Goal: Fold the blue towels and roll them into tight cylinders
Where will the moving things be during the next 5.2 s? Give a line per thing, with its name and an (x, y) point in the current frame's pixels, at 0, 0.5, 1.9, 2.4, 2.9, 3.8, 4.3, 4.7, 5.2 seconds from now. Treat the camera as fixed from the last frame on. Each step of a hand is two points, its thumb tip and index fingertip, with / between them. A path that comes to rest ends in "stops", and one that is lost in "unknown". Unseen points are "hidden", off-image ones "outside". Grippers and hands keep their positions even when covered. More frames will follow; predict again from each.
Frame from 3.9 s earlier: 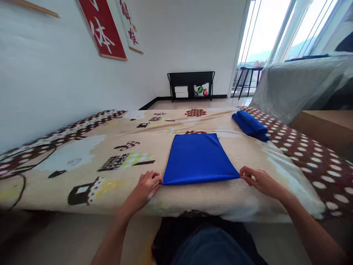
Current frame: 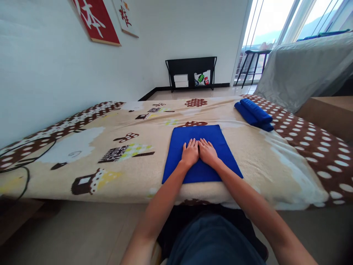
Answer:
left hand: (196, 148)/(198, 141) (198, 158)/(198, 150) (160, 183)/(167, 180) (160, 182)/(164, 180) (164, 176)/(164, 172) (183, 193)/(189, 174) (204, 191)/(207, 175) (189, 186)/(194, 173) (164, 184)/(171, 174)
right hand: (200, 148)/(198, 141) (201, 157)/(197, 150) (242, 177)/(233, 172) (243, 177)/(239, 172) (238, 170)/(238, 166) (238, 174)/(236, 172) (210, 188)/(205, 173) (214, 186)/(212, 169) (237, 179)/(231, 170)

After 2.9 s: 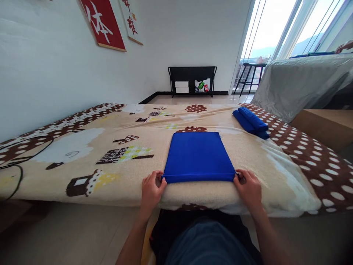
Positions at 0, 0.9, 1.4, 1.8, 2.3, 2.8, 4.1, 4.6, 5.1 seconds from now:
left hand: (163, 178)/(163, 174) (181, 197)/(188, 177) (203, 195)/(206, 179) (188, 189)/(193, 176) (163, 187)/(170, 177) (163, 184)/(167, 176) (159, 182)/(163, 179) (160, 180)/(163, 181) (190, 183)/(196, 174)
right hand: (236, 175)/(236, 171) (236, 179)/(234, 178) (209, 192)/(204, 176) (213, 190)/(211, 174) (235, 185)/(230, 175) (239, 182)/(233, 175) (240, 181)/(236, 178) (237, 176)/(236, 178) (206, 181)/(197, 174)

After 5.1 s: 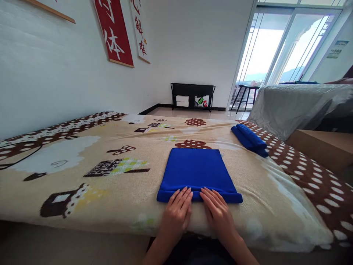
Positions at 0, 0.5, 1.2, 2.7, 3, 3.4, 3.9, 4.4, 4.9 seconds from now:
left hand: (189, 204)/(196, 194) (190, 205)/(197, 193) (193, 198)/(195, 187) (156, 196)/(164, 190) (160, 186)/(162, 181) (181, 196)/(196, 185) (185, 185)/(186, 185) (184, 184)/(186, 176) (197, 183)/(199, 174)
right hand: (207, 203)/(197, 194) (202, 204)/(194, 194) (202, 196)/(198, 186) (233, 196)/(230, 191) (232, 185)/(233, 187) (211, 194)/(201, 184) (211, 185)/(210, 186) (210, 186)/(209, 176) (198, 185)/(195, 176)

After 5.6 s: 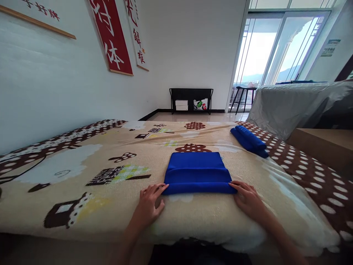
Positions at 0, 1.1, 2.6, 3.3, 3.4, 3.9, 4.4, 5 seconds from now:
blue towel: (197, 174) (197, 184) (197, 180) stops
left hand: (161, 199)/(169, 185) (159, 199)/(168, 190) (193, 191)/(198, 184) (190, 182)/(190, 175) (178, 181)/(177, 174) (186, 178)/(187, 170) (195, 179)/(196, 171) (197, 179)/(200, 171)
right hand: (235, 195)/(228, 185) (237, 196)/(227, 190) (198, 190)/(193, 186) (205, 179)/(204, 175) (215, 178)/(216, 173) (207, 177)/(206, 169) (199, 180)/(195, 172) (199, 176)/(196, 167)

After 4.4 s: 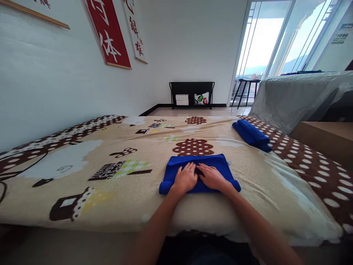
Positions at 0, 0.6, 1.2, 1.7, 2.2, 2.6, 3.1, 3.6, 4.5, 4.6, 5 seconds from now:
left hand: (196, 173)/(197, 165) (199, 173)/(201, 165) (196, 165)/(196, 158) (179, 161)/(180, 158) (174, 156)/(174, 155) (176, 153)/(178, 150) (167, 158)/(169, 152) (166, 192)/(174, 182) (163, 186)/(166, 179) (163, 186)/(166, 180) (177, 189)/(187, 177)
right hand: (200, 175)/(197, 166) (201, 170)/(197, 161) (201, 168)/(201, 159) (214, 163)/(217, 154) (223, 155)/(223, 154) (220, 153)/(218, 149) (227, 160)/(224, 153) (232, 191)/(225, 182) (236, 183)/(232, 177) (235, 182)/(232, 177) (232, 180)/(229, 170)

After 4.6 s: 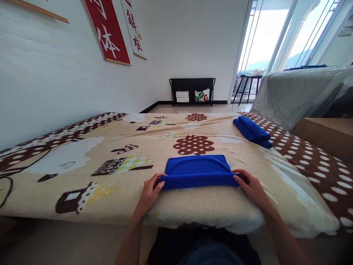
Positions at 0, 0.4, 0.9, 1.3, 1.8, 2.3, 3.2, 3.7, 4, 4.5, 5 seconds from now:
blue towel: (199, 173) (198, 172) (198, 170) (199, 171) (199, 168) (199, 174) (198, 173) (201, 181) (197, 176) (197, 173) (197, 172)
left hand: (163, 181)/(167, 176) (177, 184)/(187, 172) (182, 173)/(180, 167) (168, 187)/(176, 178) (167, 181)/(175, 170) (174, 182)/(184, 171) (169, 186)/(178, 172) (169, 186)/(176, 178) (176, 177)/(186, 167) (186, 181)/(189, 167) (167, 180)/(172, 169)
right hand: (235, 177)/(232, 173) (231, 175)/(228, 165) (216, 169)/(214, 163) (237, 186)/(227, 174) (233, 175)/(226, 169) (226, 176)/(217, 167) (230, 181)/(218, 168) (236, 186)/(223, 176) (223, 175)/(212, 167) (212, 178)/(207, 165) (224, 177)/(219, 164)

